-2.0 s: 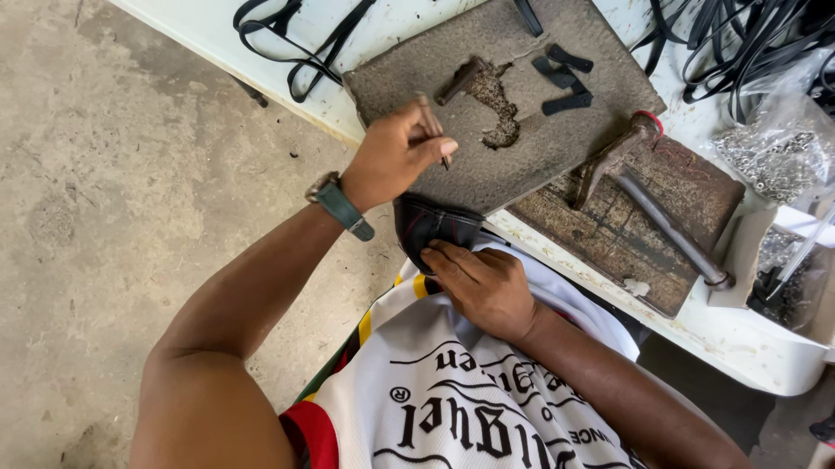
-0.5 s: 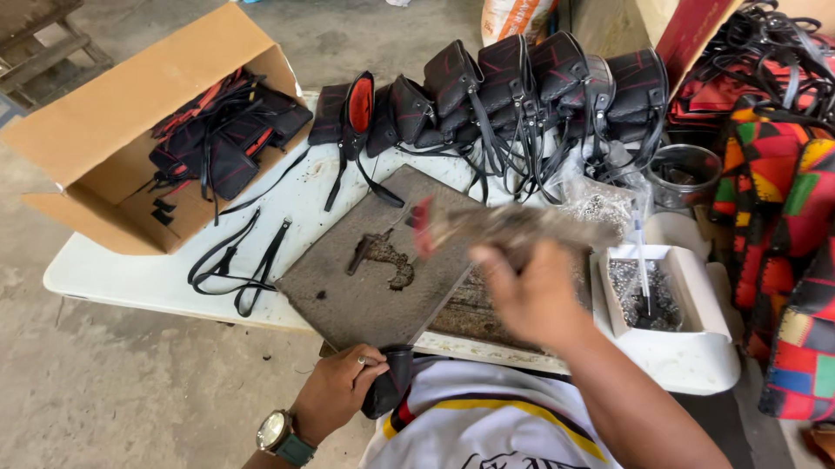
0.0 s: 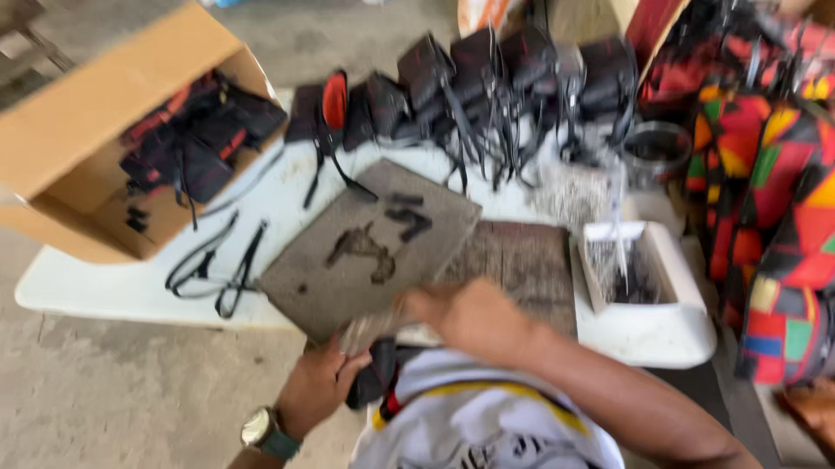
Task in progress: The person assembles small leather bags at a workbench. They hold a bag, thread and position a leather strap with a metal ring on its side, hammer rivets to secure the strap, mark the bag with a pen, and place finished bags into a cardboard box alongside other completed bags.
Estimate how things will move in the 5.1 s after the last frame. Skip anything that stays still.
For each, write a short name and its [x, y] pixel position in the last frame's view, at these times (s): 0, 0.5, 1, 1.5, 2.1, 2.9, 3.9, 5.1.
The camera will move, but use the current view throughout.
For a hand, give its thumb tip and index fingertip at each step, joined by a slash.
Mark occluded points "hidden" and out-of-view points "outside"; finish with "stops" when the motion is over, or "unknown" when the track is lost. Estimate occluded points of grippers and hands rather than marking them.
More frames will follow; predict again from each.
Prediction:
black leather pouch with red stitching: [373, 371] [375, 379] [364, 388] [461, 259] [417, 218] [413, 214] [415, 214] [380, 212]
metal-handled claw hammer: [404, 319] [498, 270] [511, 258] stops
metal hole punch rod: [348, 357] [345, 357] [329, 317] hidden hidden hidden hidden hidden
left hand: [362, 357]/[363, 350] [365, 362]/[360, 357] [348, 319]/[338, 325] [407, 275]/[402, 225] [410, 214]/[399, 194] [408, 203]/[395, 189] [412, 202]/[398, 184] [370, 200]/[354, 190]
right hand: [425, 319]/[402, 301] [478, 293]/[473, 255] [375, 419]/[354, 360] [471, 272]/[499, 222] [569, 190]/[580, 189] [581, 213]/[585, 215] [588, 225]/[589, 226] [449, 216]/[448, 213]

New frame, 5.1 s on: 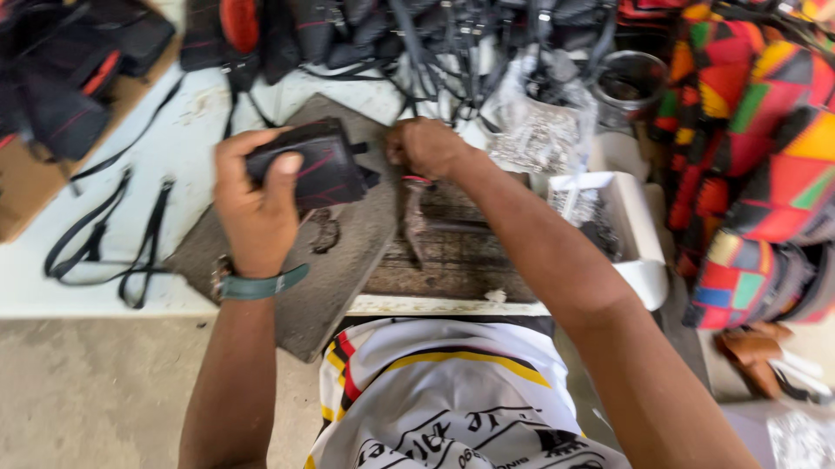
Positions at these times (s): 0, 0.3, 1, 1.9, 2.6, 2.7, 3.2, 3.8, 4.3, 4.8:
black leather pouch with red stitching: [308, 165] [353, 178] [362, 180] [358, 182] [343, 185] [348, 187] [355, 190] [353, 195] [351, 204] [351, 207]
left hand: [292, 151]/[270, 137] [336, 154]/[319, 136] [359, 159]/[335, 140] [358, 165]/[328, 145] [356, 178]/[313, 152] [355, 183]/[316, 158] [357, 174]/[324, 152] [349, 187]/[331, 157] [353, 200]/[332, 171] [356, 204]/[333, 177]
right hand: [398, 157]/[396, 153] [410, 125]/[406, 125] [402, 164]/[404, 145] [404, 183]/[416, 156] [503, 121]/[509, 118] [534, 116]/[544, 111] [536, 125]/[539, 115] [395, 184]/[402, 170] [385, 186]/[398, 173] [406, 196]/[414, 179]

